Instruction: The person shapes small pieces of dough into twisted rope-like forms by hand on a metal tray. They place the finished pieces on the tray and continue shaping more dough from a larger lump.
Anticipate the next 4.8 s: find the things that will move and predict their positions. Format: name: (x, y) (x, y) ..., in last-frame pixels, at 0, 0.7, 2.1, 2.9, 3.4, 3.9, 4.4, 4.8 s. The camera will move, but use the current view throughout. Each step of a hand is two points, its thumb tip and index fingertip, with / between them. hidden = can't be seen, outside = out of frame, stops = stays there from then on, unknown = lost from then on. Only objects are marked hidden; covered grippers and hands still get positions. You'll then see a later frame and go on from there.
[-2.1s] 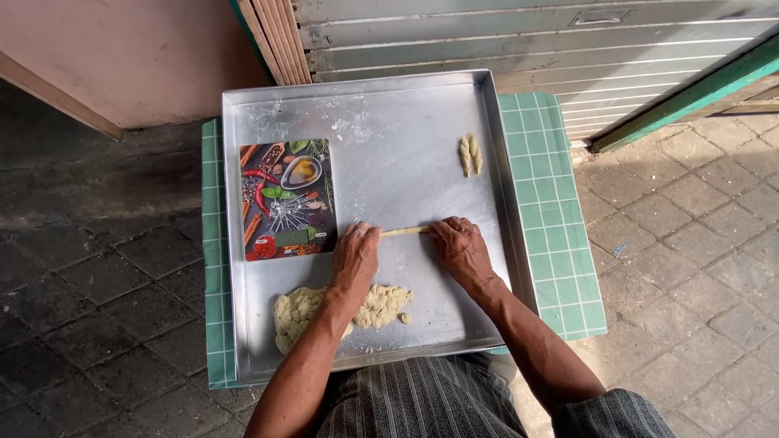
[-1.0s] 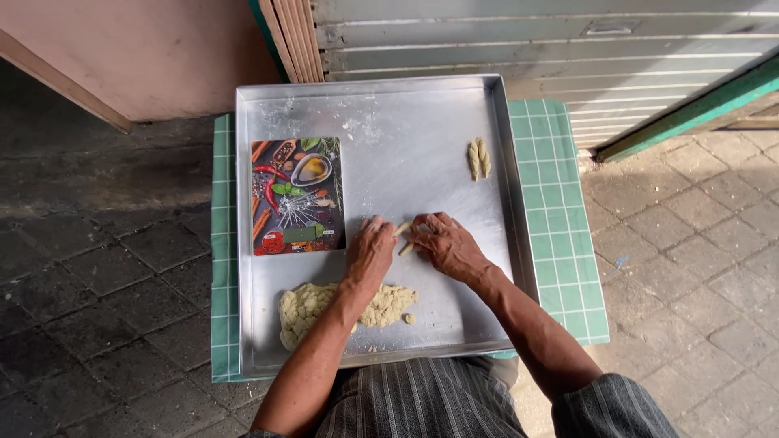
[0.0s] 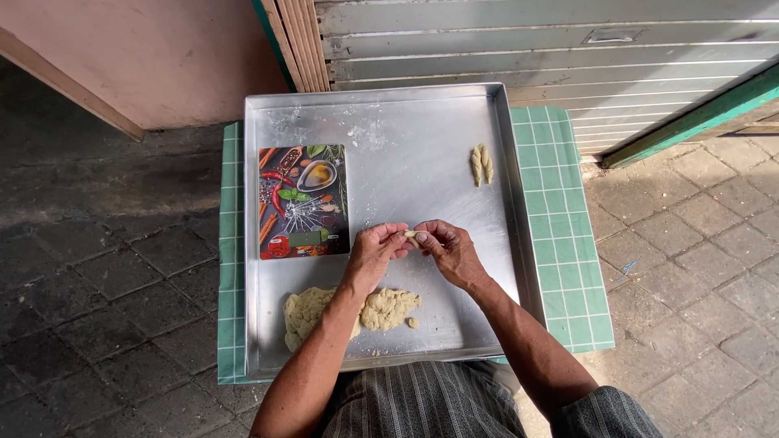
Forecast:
twisted dough rope: (411, 235) (415, 234) (415, 247) (416, 246) (419, 253) stops
left hand: (406, 233)/(408, 227) (409, 234)/(407, 228) (416, 231)/(420, 236) (407, 233)/(412, 237) (405, 246)/(411, 241) (406, 260)/(407, 246) (399, 249)/(400, 240) (398, 246)/(398, 246)
right hand: (416, 234)/(412, 232) (410, 237)/(410, 233) (417, 258)/(419, 247) (425, 256)/(424, 253) stops

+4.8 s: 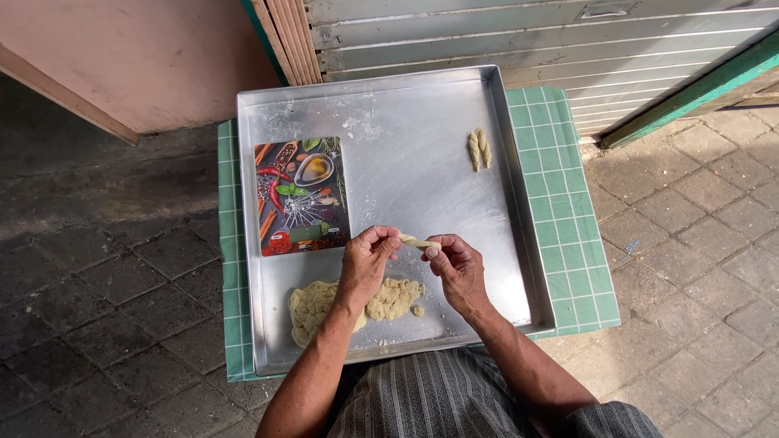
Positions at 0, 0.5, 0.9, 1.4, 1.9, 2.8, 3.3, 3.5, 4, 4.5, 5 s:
twisted dough rope: (417, 242) (415, 242) (415, 244) (408, 246) (408, 246) (412, 251) (409, 249) (409, 248) (415, 243) (423, 232) (426, 226)
right hand: (427, 248)/(428, 246) (428, 244)/(427, 244) (429, 241)/(428, 241) (425, 248)/(428, 250) (414, 261)/(417, 251) (424, 255)/(430, 247) (413, 267)/(420, 246) (420, 260)/(422, 246) (433, 239)/(427, 248) (435, 219)/(434, 224) (436, 208)/(435, 208)

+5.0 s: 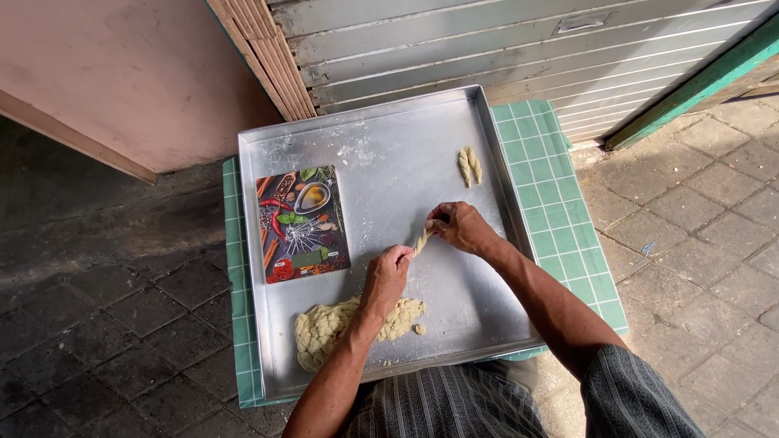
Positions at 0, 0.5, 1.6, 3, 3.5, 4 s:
left hand: (407, 255)/(411, 254) (411, 264)/(414, 264) (419, 262)/(416, 231) (419, 232)/(415, 231) (419, 232)/(413, 231) (414, 243)/(420, 236)
right hand: (429, 225)/(429, 225) (425, 225)/(423, 224) (433, 228)/(432, 217) (430, 262)/(435, 260) (424, 257)/(431, 257) (433, 258)/(436, 256)

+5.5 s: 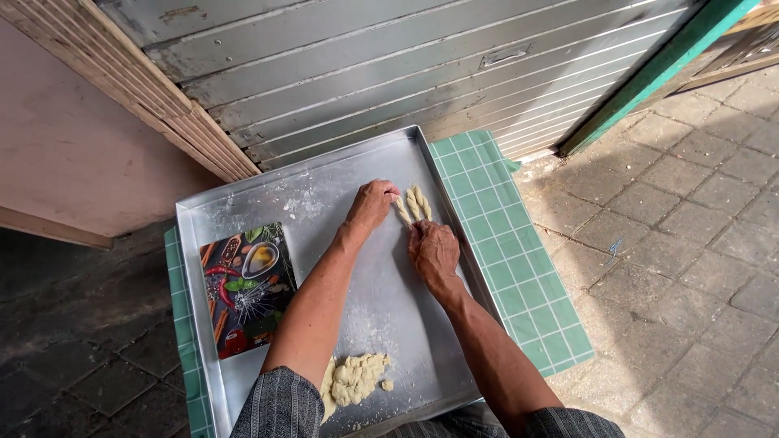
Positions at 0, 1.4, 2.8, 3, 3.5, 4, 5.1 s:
left hand: (395, 196)/(400, 196) (402, 203)/(400, 197) (389, 208)/(402, 198) (388, 208)/(401, 198) (387, 208)/(400, 199) (403, 213)/(399, 198) (396, 212)/(400, 197)
right hand: (413, 230)/(413, 233) (414, 225)/(418, 228) (407, 248)/(413, 226) stops

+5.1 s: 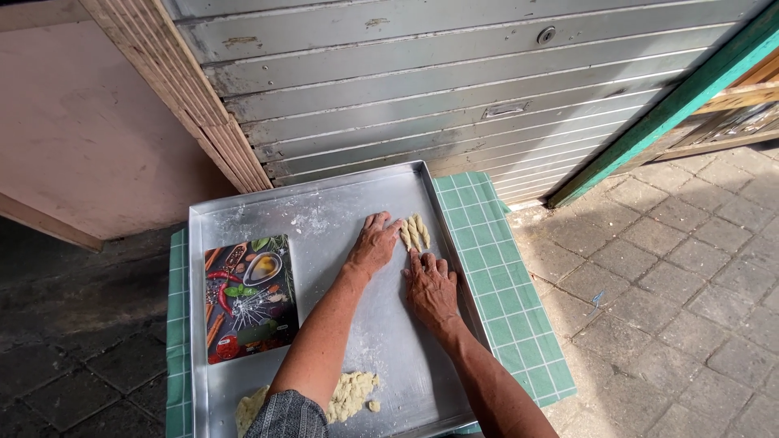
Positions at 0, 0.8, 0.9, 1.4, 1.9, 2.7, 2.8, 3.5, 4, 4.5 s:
left hand: (395, 236)/(400, 222) (396, 261)/(400, 239) (396, 260)/(402, 234) (398, 257)/(401, 229) (398, 257)/(397, 226) (399, 222)/(399, 227) (391, 218)/(392, 225) (396, 221)/(392, 224) (386, 221)/(389, 227) (402, 237)/(390, 216)
right hand: (406, 270)/(412, 249) (410, 295)/(415, 270) (407, 289)/(415, 264) (397, 273)/(411, 251) stops

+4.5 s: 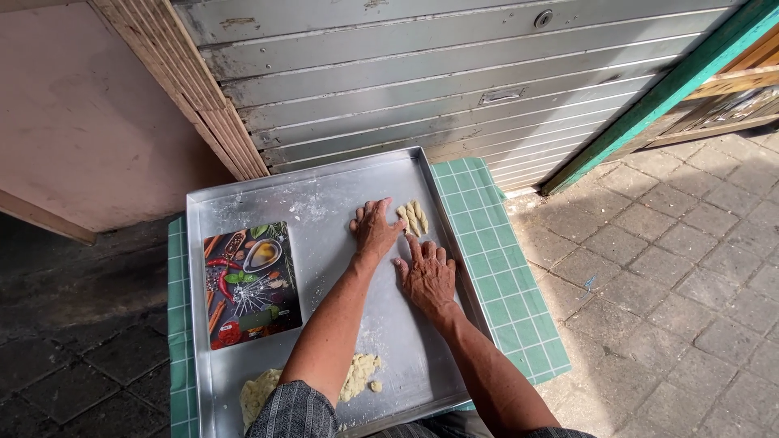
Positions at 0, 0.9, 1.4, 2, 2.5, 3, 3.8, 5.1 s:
small dough piece: hidden hidden hidden (360, 365) (364, 352) (361, 354) (337, 337) (235, 291)
left hand: (402, 223)/(390, 202) (387, 343)/(397, 321) (364, 384)/(357, 353) (355, 379)/(356, 361) (350, 363)/(356, 348) (355, 369)/(358, 361) (334, 340)/(341, 337) (221, 293)/(225, 278)
right hand: (395, 260)/(409, 236) (401, 300)/(397, 279) (365, 376)/(367, 354) (363, 362)/(360, 358) (379, 355)/(373, 355) (368, 358)/(368, 353) (359, 331)/(355, 331) (342, 313)/(343, 292)

